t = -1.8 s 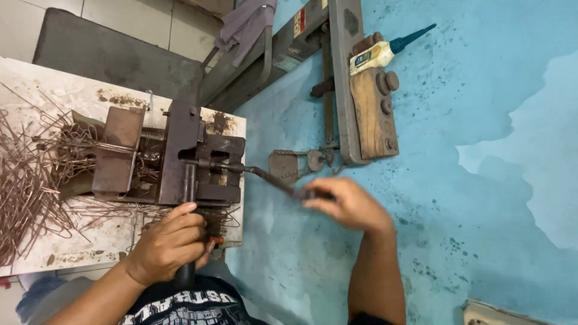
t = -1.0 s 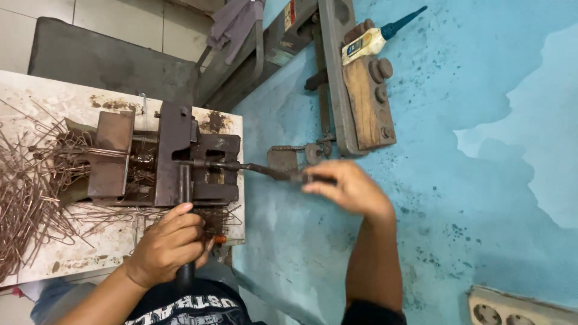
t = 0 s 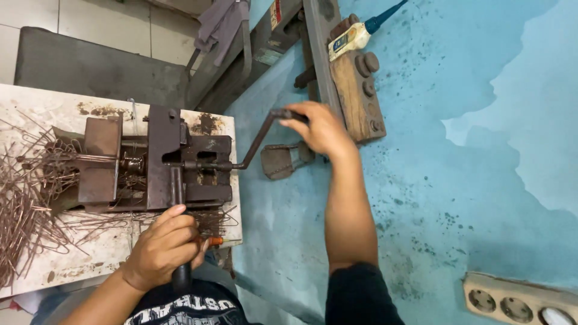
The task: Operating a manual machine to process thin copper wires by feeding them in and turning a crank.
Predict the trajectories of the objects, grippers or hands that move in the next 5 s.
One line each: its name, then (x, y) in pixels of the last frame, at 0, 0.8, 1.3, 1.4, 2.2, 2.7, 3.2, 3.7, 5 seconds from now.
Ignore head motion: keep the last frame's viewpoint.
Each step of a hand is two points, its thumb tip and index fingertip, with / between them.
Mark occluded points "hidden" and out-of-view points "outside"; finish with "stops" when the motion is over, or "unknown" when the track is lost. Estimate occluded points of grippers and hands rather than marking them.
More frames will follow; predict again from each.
metal crank handle: (257, 141) (257, 222) (294, 321) outside (293, 282) (273, 259) (249, 234) (158, 284) (158, 284)
hinged metal lever with black grip: (178, 187) (177, 183) (184, 105) (181, 78) (154, 44) stops
left hand: (207, 244)/(191, 253) (212, 249)/(197, 252) (233, 95)/(194, 125) (228, 61)/(199, 96) (146, 163)/(143, 150) (133, 162)/(130, 182) (121, 174)/(117, 144) (43, 248)/(39, 238) (56, 245)/(46, 248)
right hand: (279, 124)/(282, 111) (235, 237)/(243, 227) (253, 258)/(259, 237) (257, 259)/(271, 244) (261, 248)/(275, 246) (255, 246)/(269, 243) (242, 236)/(246, 210) (104, 257)/(96, 238) (104, 241)/(103, 231)

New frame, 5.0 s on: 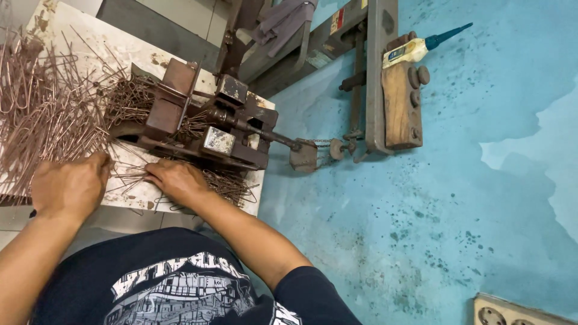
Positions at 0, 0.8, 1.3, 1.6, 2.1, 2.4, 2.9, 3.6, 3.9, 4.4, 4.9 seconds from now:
thin bent copper wire: hidden hidden hidden hidden hidden hidden hidden hidden hidden (149, 183) (174, 181)
left hand: (111, 166)/(100, 168) (114, 187)/(107, 169) (115, 188)/(110, 169) (113, 185)/(110, 168) (101, 151)/(92, 129) (97, 143)/(91, 154) (105, 111)/(93, 108) (73, 124)/(62, 124) (101, 137)/(89, 124) (129, 185)/(118, 158) (141, 184)/(147, 166)
right hand: (146, 178)/(146, 170) (146, 163)/(144, 165) (139, 175)/(138, 173) (129, 178)/(130, 180) (136, 176)/(135, 177) (136, 175)/(135, 175) (138, 181)/(139, 180) (135, 199)/(139, 200) (157, 198)/(158, 199) (177, 196)/(179, 200) (203, 189)/(205, 194)

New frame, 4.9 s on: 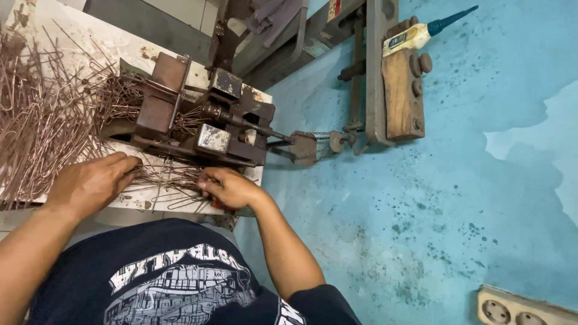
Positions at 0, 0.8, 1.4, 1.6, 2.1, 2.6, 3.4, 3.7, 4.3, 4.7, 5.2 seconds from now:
thin bent copper wire: (169, 177) (153, 171) (140, 181) (150, 180) (218, 182) (265, 169) (202, 176) (207, 190) (217, 176) (223, 137) (205, 106)
left hand: (135, 181)/(140, 162) (134, 183)/(131, 176) (129, 187)/(122, 166) (126, 180)/(117, 166) (140, 188)/(140, 161) (109, 191)/(137, 152) (193, 186)/(195, 180) (196, 195)/(192, 195) (191, 179)/(195, 176) (182, 123)/(180, 115) (162, 112)/(157, 88)
right hand: (199, 185)/(202, 190) (171, 181)/(170, 166) (148, 183)/(152, 187) (176, 191)/(178, 193) (232, 177)/(238, 184) (277, 153)/(265, 160) (211, 185)/(196, 187) (217, 197)/(203, 205) (240, 190)/(229, 185) (272, 155)/(269, 153) (253, 117)/(250, 118)

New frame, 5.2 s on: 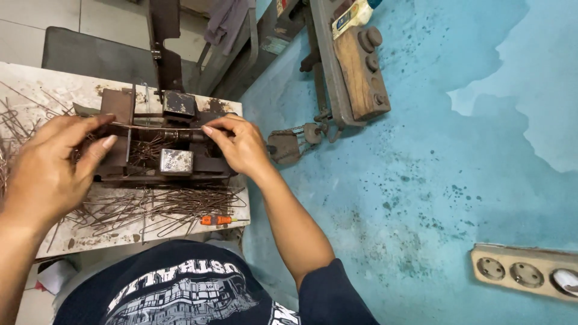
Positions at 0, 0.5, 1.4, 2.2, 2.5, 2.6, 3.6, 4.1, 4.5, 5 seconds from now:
metal crank handle: (269, 149) (269, 149) (269, 149) (254, 149) (250, 147) (250, 146) (252, 107) (239, 153) (253, 170) (273, 125)
hinged metal lever with black grip: (164, 13) (164, 13) (164, 13) (164, 13) (164, 13) (164, 13) (164, 13) (164, 13) (175, 62) (191, 132)
thin bent copper wire: (154, 128) (148, 129) hidden hidden hidden hidden hidden (111, 119) stops
left hand: (109, 145)/(100, 122) (139, 161)/(136, 120) (137, 146)/(140, 119) (135, 151)/(147, 120) (143, 151)/(145, 122) (134, 145)/(142, 119) (142, 152)/(160, 100) (150, 59)/(132, 20) unknown
right hand: (205, 128)/(205, 129) (194, 128)/(195, 131) (166, 199)/(162, 179) (252, 148)/(253, 154) (247, 149)/(257, 160) (246, 148)/(254, 157) (246, 146)/(254, 113) (236, 185)/(237, 161) (260, 209)/(260, 202) (296, 124)/(299, 109)

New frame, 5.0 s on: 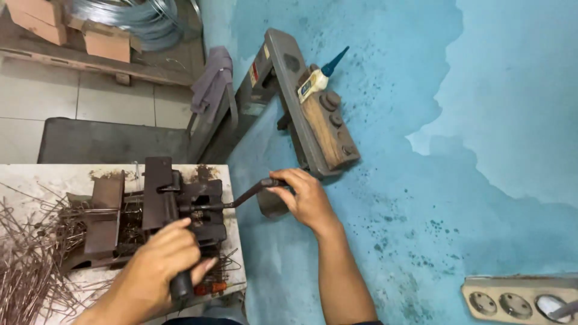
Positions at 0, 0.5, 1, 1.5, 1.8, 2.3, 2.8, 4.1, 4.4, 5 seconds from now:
metal crank handle: (248, 194) (227, 195) (230, 213) (231, 207) (230, 207) (231, 206) (230, 207) (229, 209) (229, 209) (226, 230)
left hand: (213, 264)/(196, 267) (199, 285)/(183, 291) (195, 279)/(186, 285) (126, 273)/(127, 235) (125, 258)/(123, 227) (131, 276)/(121, 248) (155, 265)/(133, 238) (137, 263)/(147, 221) (182, 300)/(153, 252) (190, 303)/(183, 290)
right hand: (270, 190)/(271, 176) (221, 191)/(222, 191) (226, 242)/(231, 236) (233, 223)/(231, 223) (230, 224)/(232, 224) (231, 224)/(233, 225) (231, 227)/(231, 227) (228, 231)/(225, 224) (226, 238)/(230, 234) (234, 266)/(234, 257)

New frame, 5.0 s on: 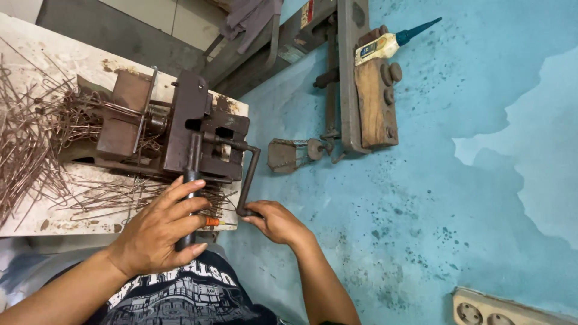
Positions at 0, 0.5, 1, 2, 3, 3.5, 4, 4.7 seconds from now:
metal crank handle: (248, 181) (250, 182) (250, 182) (268, 120) (280, 138) (246, 180) (261, 122) (283, 133)
left hand: (205, 246)/(197, 230) (144, 162)/(87, 145) (143, 160)/(93, 130) (208, 240)/(208, 234) (203, 239)/(201, 238) stops
right hand: (244, 218)/(243, 208) (248, 221)/(247, 210) (249, 222)/(248, 210) (287, 99)/(287, 84) (315, 137)/(312, 124) (236, 216)/(243, 213) (271, 102)/(272, 95) (311, 128)/(316, 129)

